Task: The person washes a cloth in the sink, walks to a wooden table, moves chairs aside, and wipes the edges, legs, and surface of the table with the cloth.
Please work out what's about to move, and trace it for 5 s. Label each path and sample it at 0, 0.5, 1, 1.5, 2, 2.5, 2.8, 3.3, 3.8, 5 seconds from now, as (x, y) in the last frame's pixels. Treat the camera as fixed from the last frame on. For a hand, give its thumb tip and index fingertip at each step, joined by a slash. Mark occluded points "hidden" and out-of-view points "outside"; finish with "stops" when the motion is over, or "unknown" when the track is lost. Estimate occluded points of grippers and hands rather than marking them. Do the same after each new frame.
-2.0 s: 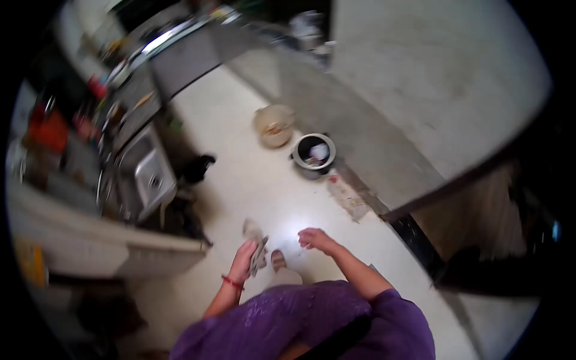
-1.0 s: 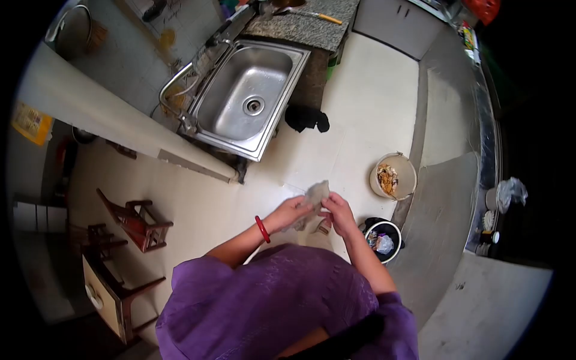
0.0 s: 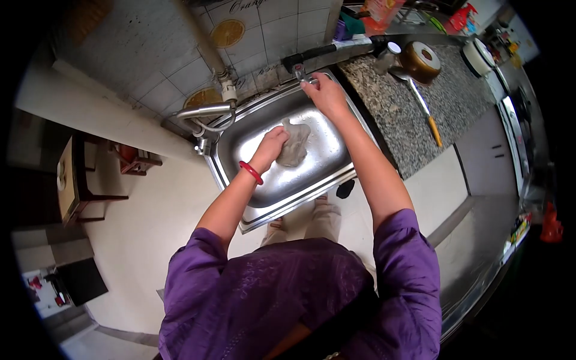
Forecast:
gray dishcloth: (293, 143) (314, 117) (314, 109) (310, 116) (306, 124) stops
left hand: (290, 131)/(292, 130) (309, 111)/(303, 105) (315, 115)/(311, 99) (294, 123)/(294, 125) (296, 116)/(304, 115) (295, 128)/(297, 128) (303, 118)/(311, 120) (298, 132)/(295, 127) (297, 118)/(306, 116) (293, 118)/(303, 116)
right hand: (304, 83)/(313, 78) (313, 80)/(310, 77) (321, 105)/(311, 94) (307, 109)/(305, 107) (301, 119)/(305, 119) (304, 107)/(299, 107) (299, 107)/(307, 113) (308, 110)/(301, 105) (293, 116)/(300, 117) (297, 106)/(302, 110)

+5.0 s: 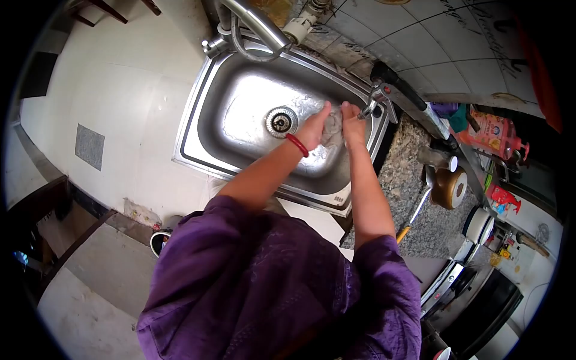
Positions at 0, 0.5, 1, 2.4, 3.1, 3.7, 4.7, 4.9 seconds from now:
left hand: (328, 108)/(338, 117) (317, 120)/(316, 114) (322, 126)/(331, 117) (330, 105)/(333, 111) (341, 122)/(341, 129) (336, 111)/(341, 117) (332, 117)/(333, 119) (332, 119)/(332, 118)
right hand: (344, 103)/(342, 109) (352, 120)/(353, 109) (352, 126)/(349, 124) (336, 117)/(330, 119) (347, 121)/(340, 121) (340, 106)/(339, 109) (339, 106)/(337, 107) (332, 111)/(332, 109)

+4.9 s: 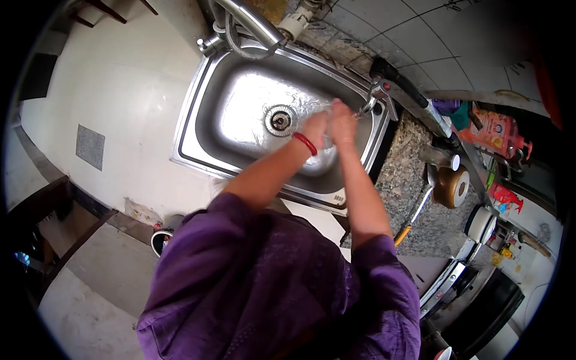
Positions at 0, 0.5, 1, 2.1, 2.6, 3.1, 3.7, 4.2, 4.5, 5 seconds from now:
gray dishcloth: (328, 130) (330, 123) (336, 133) (336, 120) (332, 126) (335, 127) (318, 123) (334, 121) (329, 118) (338, 134)
left hand: (331, 117)/(332, 116) (326, 93)/(337, 105) (334, 115)/(340, 121) (325, 117)/(326, 115) (335, 98)/(341, 106) (326, 120)/(330, 114) (311, 105)/(323, 113) (324, 99)/(336, 107) (317, 101)/(324, 116) (347, 125)/(352, 130)
right hand: (332, 109)/(331, 106) (346, 120)/(344, 113) (339, 102)/(341, 108) (361, 119)/(363, 117) (343, 104)/(340, 107) (351, 118)/(348, 118) (312, 128)/(313, 129) (344, 104)/(342, 111) (331, 122)/(333, 124) (340, 108)/(335, 108)

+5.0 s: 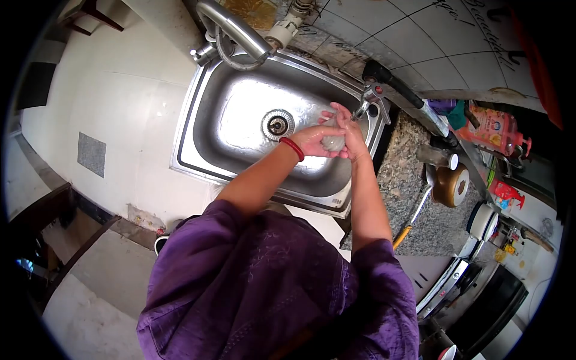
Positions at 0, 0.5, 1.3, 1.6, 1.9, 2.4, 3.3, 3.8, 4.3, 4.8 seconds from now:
gray dishcloth: (333, 138) (333, 122) (337, 125) (344, 116) (321, 132) (291, 143) (262, 140) (248, 148) (135, 141) (68, 159)
small chrome faucet lever: (383, 105) (383, 105) (383, 105) (381, 106) (378, 112) (370, 110) (370, 110) (370, 110) (370, 110) hidden
left hand: (341, 129)/(348, 134) (339, 143)/(336, 141) (341, 138)/(333, 137) (342, 130)/(337, 127) (333, 137)/(330, 140) (300, 147)/(294, 159) (253, 162)/(257, 154) (244, 160)/(235, 136) (124, 147)/(117, 134) (68, 169)/(71, 154)
right hand: (335, 113)/(330, 112) (333, 98)/(330, 107) (342, 101)/(337, 112) (377, 111)/(370, 112) (386, 117)/(371, 120) (305, 102)/(282, 97) (267, 114)/(259, 118) (251, 144)/(245, 141) (144, 133)/(148, 134) (65, 156)/(66, 147)

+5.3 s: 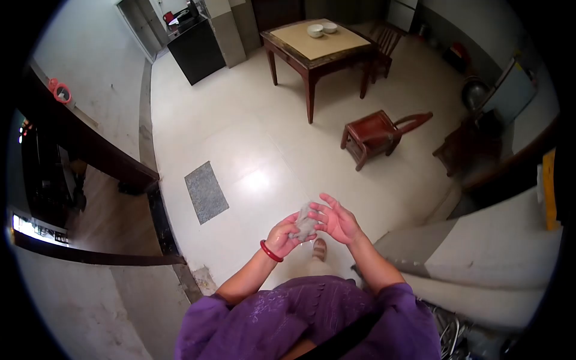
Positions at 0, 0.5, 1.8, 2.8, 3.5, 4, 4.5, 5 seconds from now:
gray dishcloth: (305, 223) (272, 148) (327, 43) (354, 44) (351, 35) stops
left hand: (297, 231)/(310, 212) (267, 144)/(271, 143) (316, 41)/(319, 41) (360, 49)/(355, 44) (357, 38)/(352, 34) (376, 19)/(374, 17) outside outside
right hand: (336, 202)/(321, 195) (279, 155)/(279, 143) (334, 43)/(334, 43) (396, 59)/(395, 61) (391, 29)/(389, 29) outside outside outside

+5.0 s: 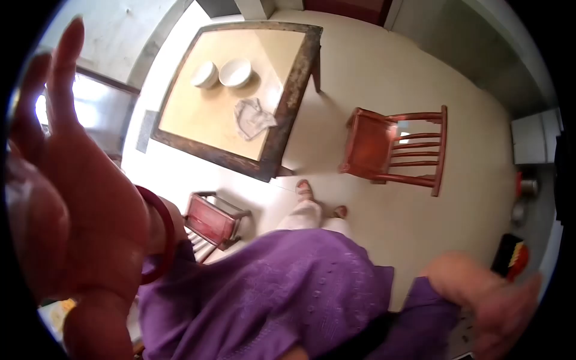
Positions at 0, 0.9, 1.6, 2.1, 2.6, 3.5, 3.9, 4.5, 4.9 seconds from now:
red wooden slat-back chair: (390, 148) (390, 148) (390, 148) (390, 148) (390, 148) (395, 145) (393, 145) (388, 156) (357, 126)

